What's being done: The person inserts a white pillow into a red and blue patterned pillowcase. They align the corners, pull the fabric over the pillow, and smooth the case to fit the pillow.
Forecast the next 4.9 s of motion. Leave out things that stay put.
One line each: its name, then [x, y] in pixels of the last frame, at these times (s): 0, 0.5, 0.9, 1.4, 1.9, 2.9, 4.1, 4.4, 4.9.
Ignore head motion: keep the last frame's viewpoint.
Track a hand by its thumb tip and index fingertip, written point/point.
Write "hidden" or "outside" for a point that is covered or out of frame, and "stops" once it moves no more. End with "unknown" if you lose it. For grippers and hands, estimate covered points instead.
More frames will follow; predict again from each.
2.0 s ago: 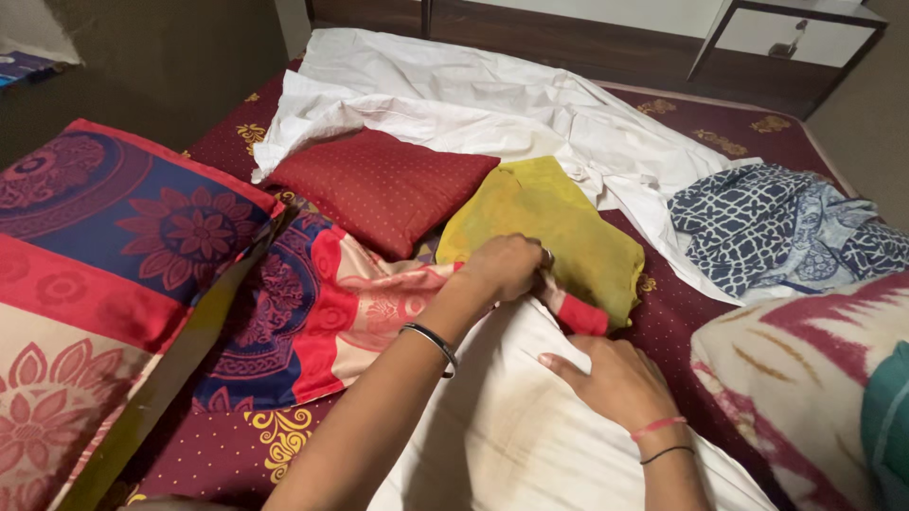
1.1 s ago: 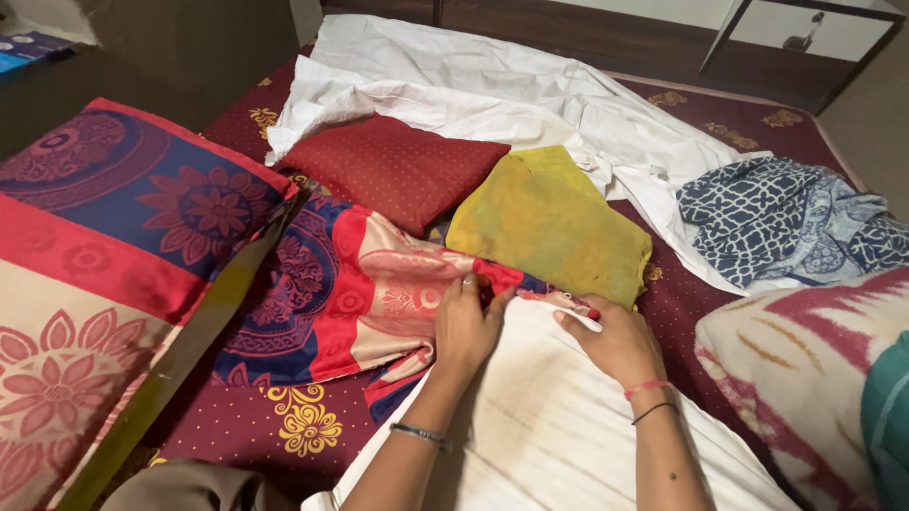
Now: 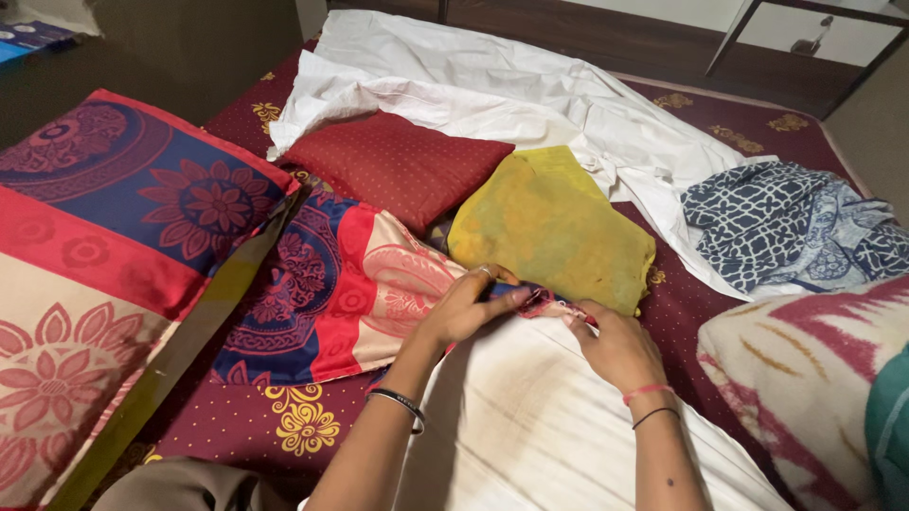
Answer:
white pillow: [554, 437] [559, 433] [561, 440] [553, 448] [563, 446] [578, 455] [558, 498] [562, 488] [584, 492]
red and blue patterned pillowcase: [372, 298] [376, 298] [375, 300] [371, 301] [370, 300] [387, 308] [383, 302] [381, 304] [359, 324]
left hand: [519, 296]/[509, 288] [517, 290]/[524, 270] [527, 290]/[523, 289] [515, 301]/[517, 298] [473, 296]/[483, 272] [311, 406]/[318, 389] [326, 360]/[338, 350] [319, 355]/[334, 346] [373, 404]/[360, 373]
right hand: [568, 316]/[577, 306] [565, 315]/[604, 289] [537, 335]/[580, 285] [521, 332]/[560, 294] [535, 323]/[554, 311] [621, 300]/[627, 295] [425, 413]/[442, 375] [360, 501]/[366, 444] [397, 410]/[410, 404]

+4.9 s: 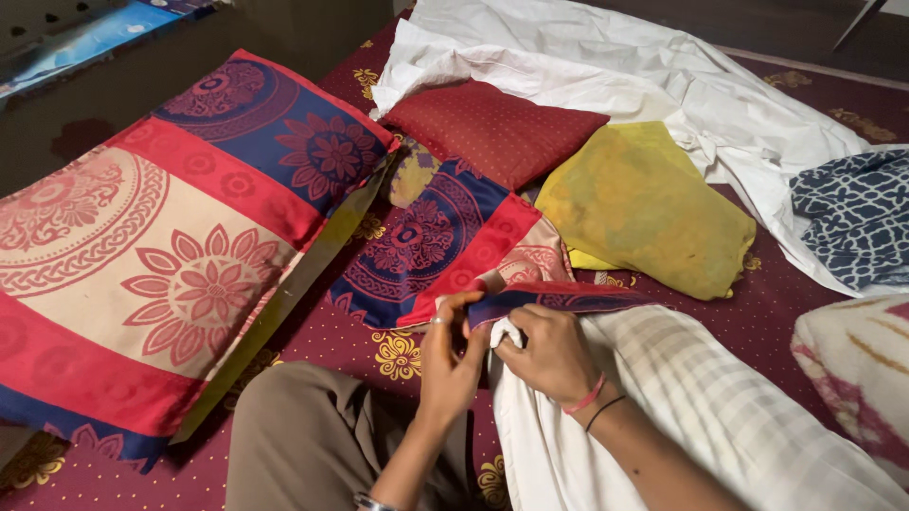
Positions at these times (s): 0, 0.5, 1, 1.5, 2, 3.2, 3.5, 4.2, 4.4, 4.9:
white pillow: [679, 426] [670, 423] [666, 420] [665, 419] [656, 424] [660, 433] [665, 432] [674, 427] [679, 424] [714, 370]
red and blue patterned pillowcase: [480, 253] [474, 259] [469, 257] [470, 259] [475, 263] [471, 276] [482, 275] [502, 274] [506, 275] [514, 245]
left hand: [486, 323]/[477, 294] [466, 354]/[435, 343] [452, 331]/[454, 327] [491, 291]/[482, 300] [482, 343]/[485, 336] [496, 404]/[499, 388] [486, 398]/[481, 391] [471, 415]/[464, 418] [478, 443]/[466, 438] [490, 363]/[484, 364]
right hand: [502, 334]/[514, 331] [503, 324]/[515, 321] [498, 323]/[510, 319] [506, 354]/[504, 335] [549, 358]/[545, 327] [669, 299]/[698, 284] [652, 305]/[673, 317] [702, 271]/[711, 263] [715, 264]/[727, 258] [791, 144]/[809, 139]

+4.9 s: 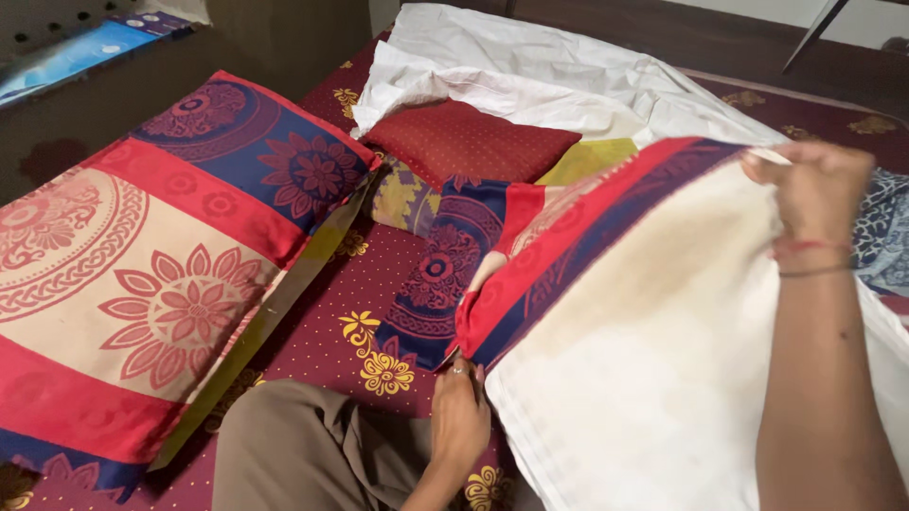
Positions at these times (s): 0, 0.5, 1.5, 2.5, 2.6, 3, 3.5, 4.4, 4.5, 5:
white pillow: [689, 369] [684, 398] [689, 393] [681, 387] [682, 387] [683, 387] [683, 387] [680, 397] [679, 397] [678, 385]
red and blue patterned pillowcase: [500, 255] [476, 283] [490, 275] [488, 264] [484, 267] [488, 274] [496, 276] [496, 286] [496, 277] [502, 292]
left hand: [479, 371]/[472, 372] [475, 440]/[463, 417] [583, 257]/[590, 242] [565, 268]/[559, 246] [562, 268]/[561, 250] [609, 329]/[616, 297] [595, 331]/[606, 295] [591, 322]/[583, 319] [571, 295]/[564, 296] [563, 221]/[568, 212]
right hand: [748, 161]/[763, 157] [599, 241]/[618, 231] [587, 300]/[623, 249] [576, 296]/[625, 259] [600, 266]/[603, 266] [635, 248]/[627, 256] [633, 266]/[613, 258] [594, 281]/[612, 253] stops

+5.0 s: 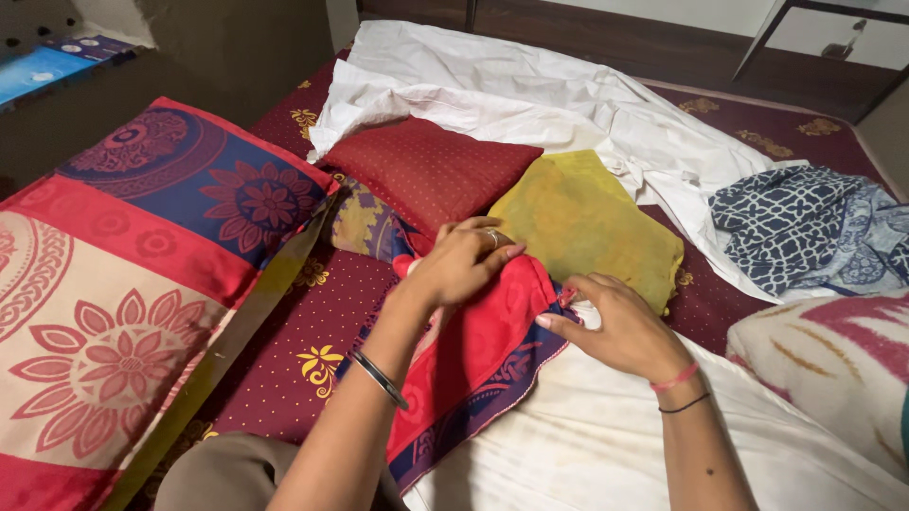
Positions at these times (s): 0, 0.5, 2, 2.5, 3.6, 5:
white pillow: [639, 431] [640, 438] [643, 437] [651, 436] [648, 438] [631, 467]
red and blue patterned pillowcase: [454, 334] [444, 326] [446, 323] [459, 322] [472, 311] [466, 319]
left hand: [514, 254]/[519, 243] [541, 292]/[542, 281] [548, 292]/[528, 295] [589, 310]/[584, 295] [470, 432]/[440, 406] [433, 398]/[435, 404]
right hand: [544, 322]/[564, 289] [554, 325]/[559, 289] [554, 331]/[596, 281] [601, 344]/[617, 292] [612, 307]/[627, 288] [458, 441]/[472, 427]

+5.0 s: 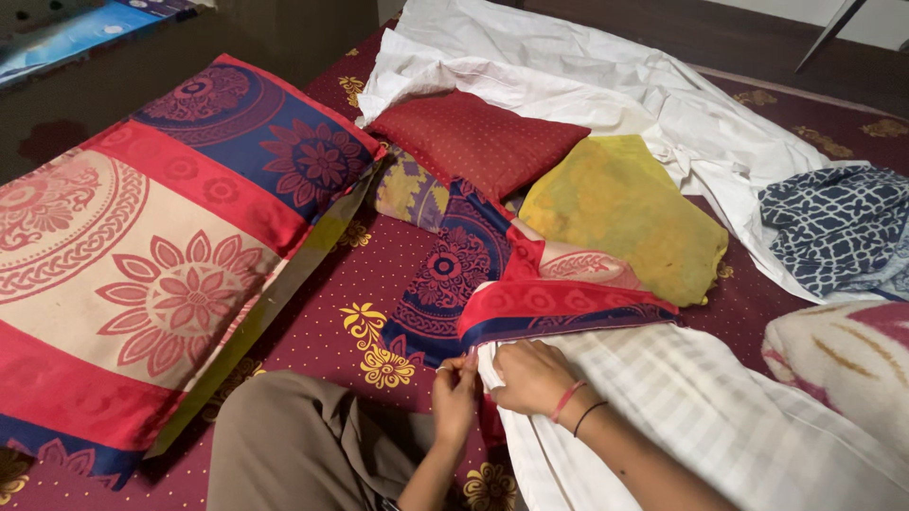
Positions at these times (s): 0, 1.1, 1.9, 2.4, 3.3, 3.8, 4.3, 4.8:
white pillow: [670, 433] [692, 428] [699, 422] [698, 418] [696, 424] [685, 430] [695, 422] [698, 423]
left hand: [471, 356]/[472, 364] [511, 342]/[504, 349] [500, 298]/[481, 307] [545, 352]/[537, 343] [539, 401]/[527, 407] [521, 381]/[509, 392] [466, 342]/[475, 360] [477, 352]/[490, 344]
right hand: [498, 395]/[512, 384] [533, 383]/[549, 361] [538, 368]/[560, 368] [559, 357]/[572, 361] [566, 340]/[568, 345] [541, 332]/[550, 320] [543, 395]/[543, 388] [541, 395]/[540, 360]

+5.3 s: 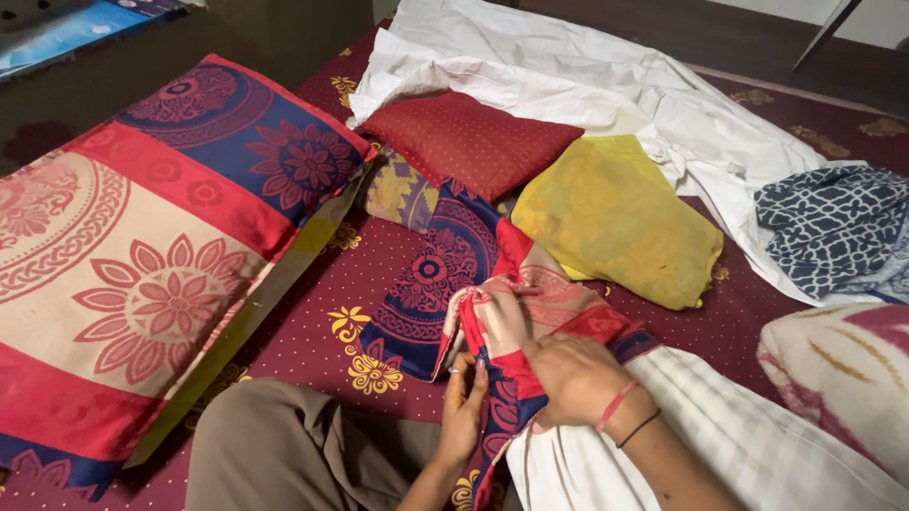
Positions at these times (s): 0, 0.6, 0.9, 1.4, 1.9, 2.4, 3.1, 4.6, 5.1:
white pillow: [689, 440] [684, 449] [696, 449] [702, 448] [694, 444] [673, 446] [664, 439] [738, 341] [744, 343]
red and blue patterned pillowcase: [500, 309] [502, 313] [505, 314] [499, 313] [497, 309] [493, 312] [497, 311] [461, 282] [446, 272]
left hand: [481, 368]/[486, 365] [496, 378]/[490, 360] [497, 374]/[490, 363] [498, 433]/[503, 421] [512, 372]/[484, 353] [508, 411]/[507, 402] [498, 421]/[451, 416] [380, 273]/[358, 214] [332, 194]/[318, 167]
right hand: [542, 427]/[536, 355] [561, 399]/[586, 366] [543, 408]/[554, 384] [568, 388]/[574, 380] [550, 397]/[563, 386] [555, 363]/[566, 356] [633, 324]/[674, 335] [546, 301]/[592, 224] [552, 283]/[592, 227]

